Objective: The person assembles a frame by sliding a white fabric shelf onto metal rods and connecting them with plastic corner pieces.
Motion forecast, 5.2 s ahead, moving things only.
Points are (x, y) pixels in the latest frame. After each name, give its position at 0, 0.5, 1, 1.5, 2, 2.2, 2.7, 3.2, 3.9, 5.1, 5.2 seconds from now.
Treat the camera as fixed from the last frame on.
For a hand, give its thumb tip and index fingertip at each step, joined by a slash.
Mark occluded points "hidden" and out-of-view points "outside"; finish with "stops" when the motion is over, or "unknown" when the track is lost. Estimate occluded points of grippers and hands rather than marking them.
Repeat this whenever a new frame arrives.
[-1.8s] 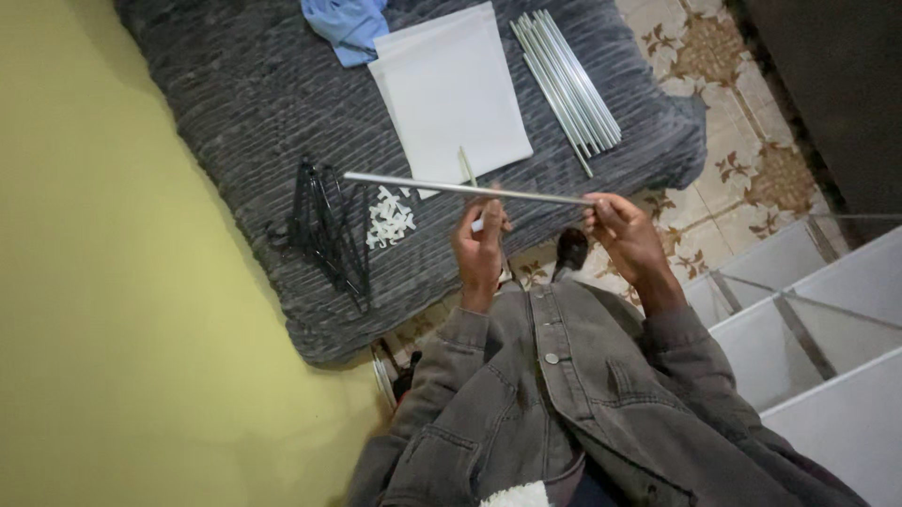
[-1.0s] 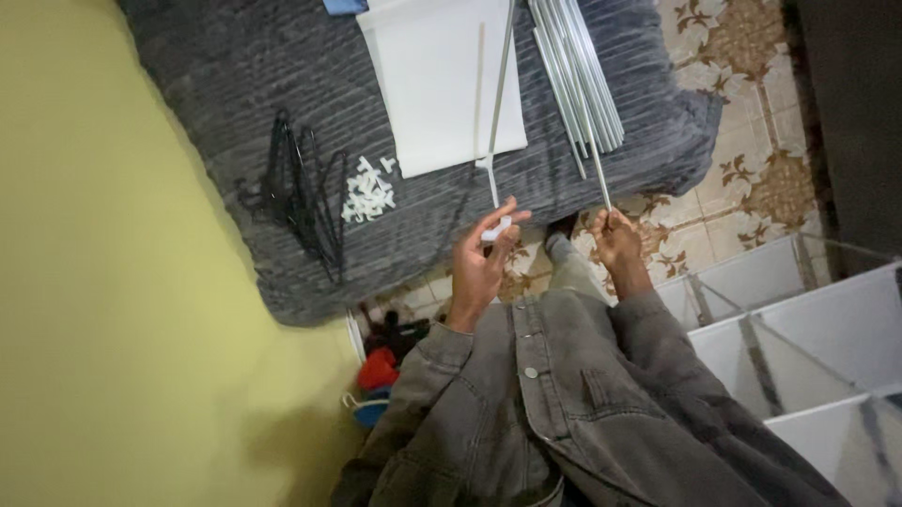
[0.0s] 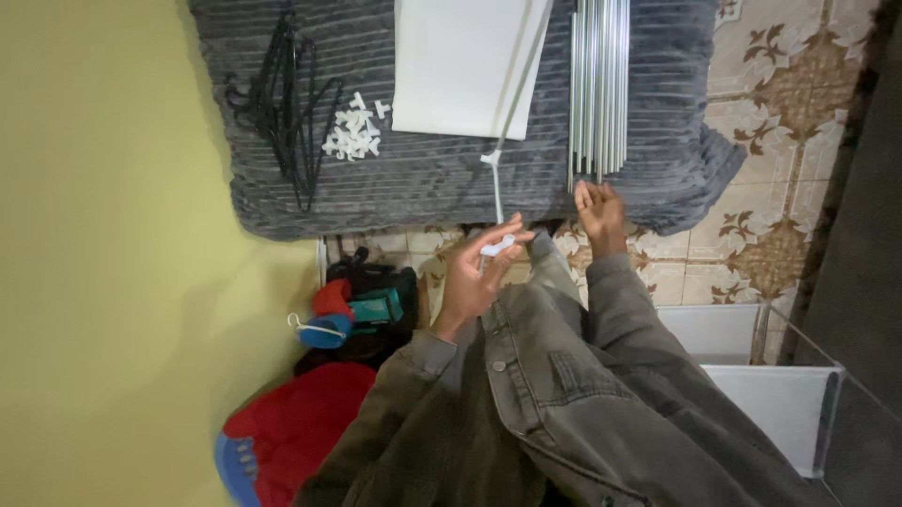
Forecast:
silver metal rod: (526, 70) (518, 143) (423, 144) (441, 173) (450, 188) (450, 210) (480, 237) (419, 334) (456, 357) (511, 320) (515, 325)
metal rod with white corner ends: (498, 197) (479, 249) (416, 221) (307, 181) (307, 178) (303, 169) (294, 131) (349, 149) (311, 213) (312, 265) (310, 269)
white plastic corner connector: (492, 158) (507, 225) (512, 196) (432, 252) (417, 258) (408, 263) (373, 260) (355, 268) (351, 313) (361, 338) (359, 343)
white plastic corner connector: (496, 246) (433, 269) (307, 259) (190, 119) (191, 102) (184, 81) outside (316, 43) hidden (264, 201) (261, 203)
left hand: (517, 250)/(520, 225) (446, 263)/(460, 239) (286, 248)/(314, 229) (315, 227)/(357, 210) (344, 225)/(374, 218) (350, 229)/(385, 221) (351, 223)/(384, 208) (359, 224)/(383, 191) (354, 342)/(349, 302) (374, 346)/(365, 325) (366, 352)/(361, 332)
right hand: (610, 180)/(599, 182) (561, 179)/(548, 184) (517, 182)/(511, 187) (433, 244)/(429, 242) (416, 256)/(415, 255) (408, 258)/(398, 254) (406, 265)/(405, 258) (344, 287)/(346, 274) (381, 317)/(391, 307) (474, 307)/(438, 329) (480, 307)/(444, 338)

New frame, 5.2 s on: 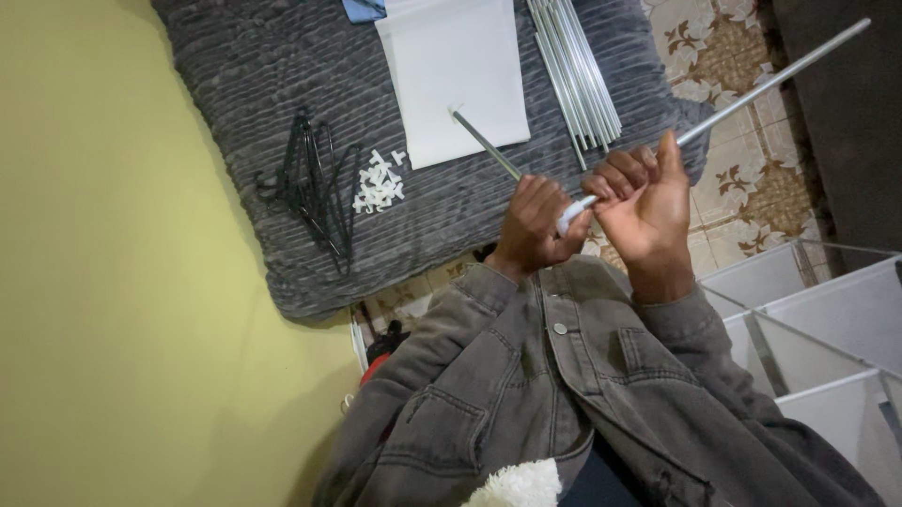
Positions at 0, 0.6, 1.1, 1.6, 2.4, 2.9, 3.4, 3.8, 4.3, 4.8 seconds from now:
silver metal rod: (727, 111) (713, 107) (685, 106) (694, 119) (696, 104) (698, 109) (686, 106) (673, 99) (672, 101) (683, 109)
metal rod with white corner ends: (505, 163) (517, 173) (486, 154) (524, 183) (504, 167) (500, 162) (521, 172) (485, 149) (500, 170) (529, 174)
white plastic corner connector: (569, 215) (584, 223) (586, 213) (595, 225) (590, 212) (588, 219) (582, 214) (571, 204) (574, 210) (572, 211)
white plastic corner connector: (454, 111) (463, 121) (396, 79) (460, 134) (432, 113) (422, 99) (470, 126) (404, 83) (436, 131) (492, 139)
left hand: (585, 214)/(565, 209) (601, 220)/(580, 222) (594, 218)/(579, 203) (613, 227)/(598, 224) (598, 218)/(581, 214) (600, 222)/(585, 211) (598, 218)/(587, 210) (578, 209)/(569, 195) (592, 219)/(577, 207) (589, 221)/(579, 204)
right hand: (674, 132)/(653, 172) (671, 126)/(669, 169) (640, 147)/(632, 165) (660, 138)/(661, 179) (659, 114)/(658, 153) (668, 127)/(646, 175) (658, 117)/(647, 163) (627, 132)/(614, 152) (649, 116)/(637, 161) (644, 122)/(645, 165)

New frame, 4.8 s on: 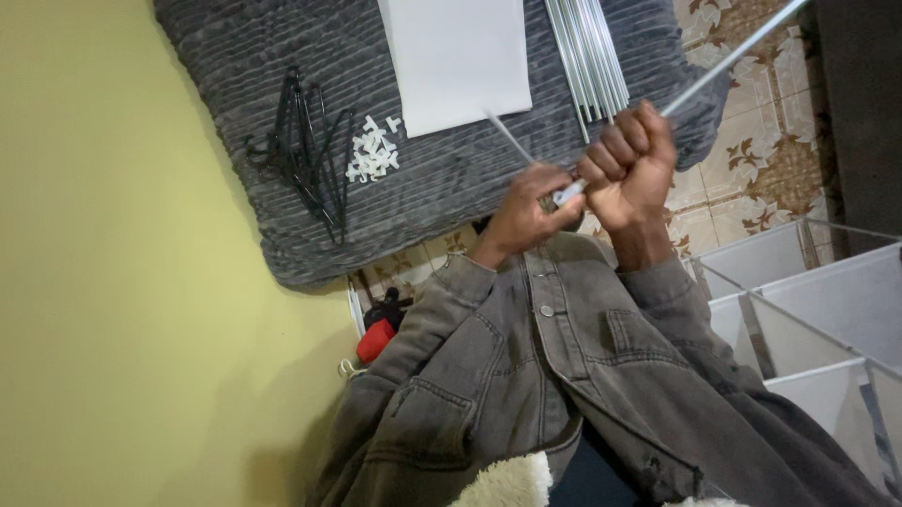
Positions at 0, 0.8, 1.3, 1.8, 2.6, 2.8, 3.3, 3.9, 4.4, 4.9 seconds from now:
silver metal rod: (693, 90) (706, 85) (702, 91) outside (453, 103) (439, 105) (460, 149) (473, 122) (603, 81) (596, 21)
metal rod with white corner ends: (524, 152) (524, 164) hidden hidden (528, 197) hidden hidden hidden hidden (613, 4)
white plastic corner connector: (567, 194) (571, 202) (571, 211) (533, 159) (518, 158) (503, 141) (510, 167) (478, 150) (514, 99) (606, 40)
white plastic corner connector: (488, 111) (494, 124) (566, 233) (532, 206) (535, 221) (552, 192) (520, 190) (525, 121) (529, 61) outside
left hand: (583, 205)/(575, 187) (588, 215)/(575, 203) (574, 213)/(571, 227) (556, 159)/(550, 173) (528, 130)/(539, 143) (490, 117)/(509, 121) (506, 140)/(528, 136) (500, 136)/(501, 111) (522, 90)/(533, 80) (629, 24)/(625, 23)
right hand: (650, 103)/(647, 150) (654, 117)/(651, 158) (679, 123)/(670, 160) (604, 109)/(599, 151) (558, 147)/(551, 172) (587, 134)/(584, 144) (611, 129)/(611, 132) (605, 150)/(600, 155) (637, 147)/(634, 148) (635, 86)/(632, 86)

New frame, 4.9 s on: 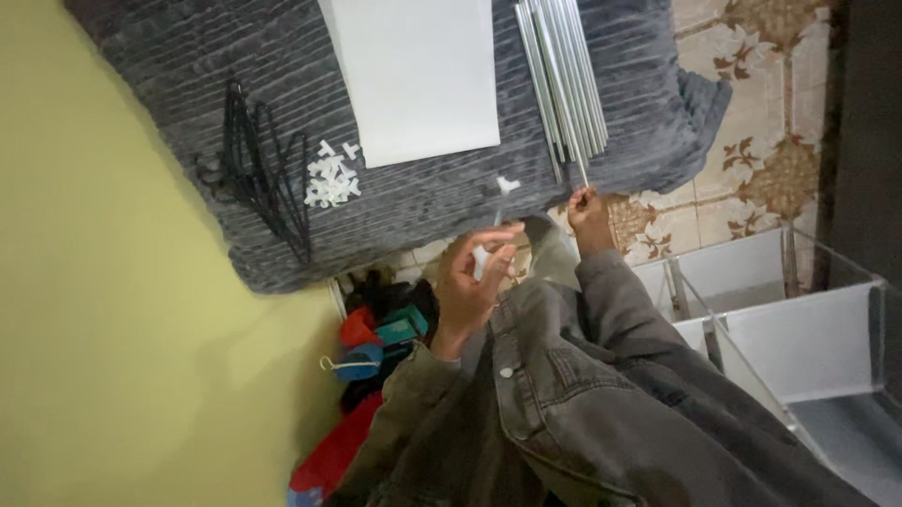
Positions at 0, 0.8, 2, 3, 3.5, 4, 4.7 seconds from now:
metal rod with white corner ends: (498, 218) (531, 252) (388, 288) (375, 304) (375, 297) (348, 240) (422, 328)
white plastic corner connector: (483, 261) (516, 284) (275, 278) (179, 234) (213, 203) (221, 149) (267, 283)
white plastic corner connector: (507, 184) (540, 224) (504, 287) (520, 380) (484, 383) (422, 373) (564, 410)
left hand: (507, 252)/(510, 239) (531, 273)/(546, 267) (264, 263)/(279, 267) (421, 333)/(448, 320) (401, 322)/(433, 337) (361, 248)/(384, 273) (485, 425)/(505, 408)
right hand: (593, 175)/(589, 175) (580, 181)/(585, 181) (507, 286)/(498, 267) (533, 363)/(499, 357) (467, 371)/(469, 359) (398, 369)/(406, 347) (546, 399)/(546, 379)

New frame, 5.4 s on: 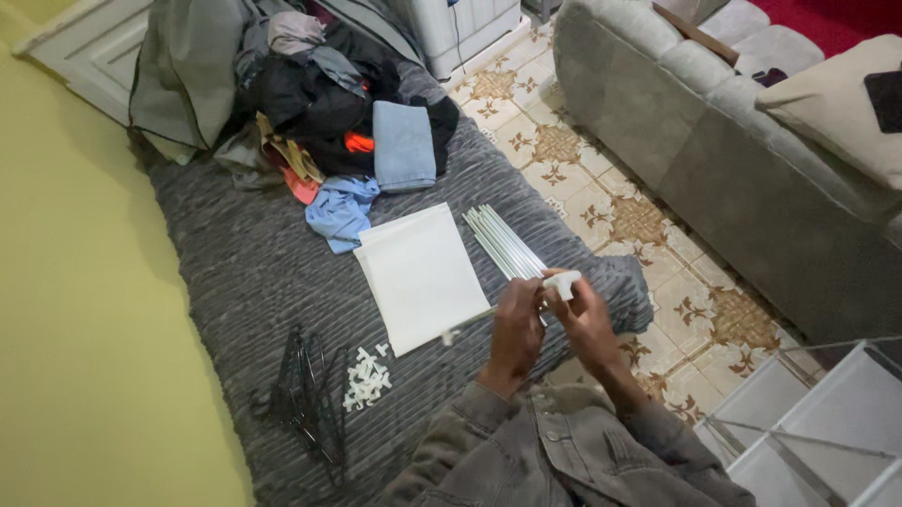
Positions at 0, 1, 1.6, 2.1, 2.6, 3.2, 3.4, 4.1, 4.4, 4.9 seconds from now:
metal rod with white corner ends: (493, 313) (492, 355) (492, 351) (483, 361) (505, 360) (487, 356) (482, 365) (474, 371) (477, 374) (485, 365)
white plastic corner connector: (450, 337) (430, 393) (443, 378) (436, 401) (461, 386) (411, 379) (404, 396) (420, 399) (427, 401) (419, 386)
white plastic corner connector: (562, 283) (575, 309) (570, 308) (557, 303) (573, 318) (574, 320) (568, 323) (545, 335) (556, 334) (577, 343)
left hand: (540, 294)/(542, 286) (565, 317)/(557, 320) (561, 326)/(560, 324) (550, 317)/(550, 304) (564, 328)/(565, 330) (564, 341)/(567, 321) (566, 342)/(559, 329) (550, 344)/(551, 333) (548, 340)/(550, 326) (561, 348)/(563, 342)
right hand: (551, 291)/(545, 275) (580, 303)/(540, 299) (571, 312)/(534, 314) (578, 308)/(553, 285) (605, 314)/(552, 304) (567, 322)/(570, 298) (563, 324)/(573, 311) (560, 350)/(550, 323) (567, 342)/(563, 314) (599, 331)/(582, 321)

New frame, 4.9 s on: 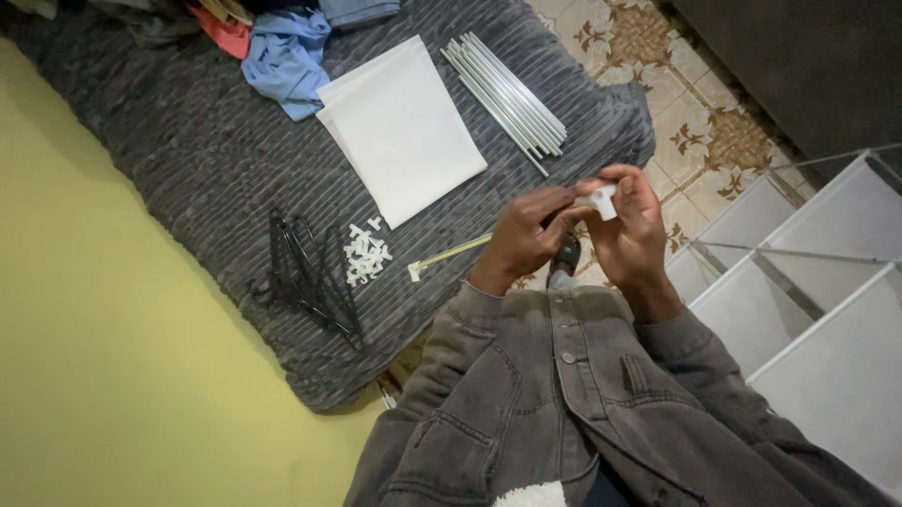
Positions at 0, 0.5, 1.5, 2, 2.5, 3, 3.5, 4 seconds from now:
metal rod with white corner ends: (490, 237) (497, 245) (482, 237) (484, 244) (487, 238) (469, 241) (460, 238) (459, 248)
white plastic corner connector: (416, 269) (438, 292) (408, 283) (431, 286) (401, 274) (370, 292) (355, 294) (369, 309)
white plastic corner connector: (602, 200) (598, 177) (588, 172) (583, 174) (599, 189) (577, 177) (572, 176) (568, 182)
left hand: (583, 209)/(583, 199) (577, 194)/(583, 176) (574, 198)/(574, 186) (568, 195)/(568, 173) (580, 211)/(579, 194) (567, 203)/(562, 187) (565, 197)/(555, 191) (557, 198)/(550, 184)
right hand: (632, 183)/(609, 172) (641, 184)/(610, 158) (637, 151)/(586, 151) (620, 181)/(574, 147) (627, 151)/(577, 163) (576, 183)/(575, 150) (577, 190)/(575, 150) (581, 192)/(577, 163)

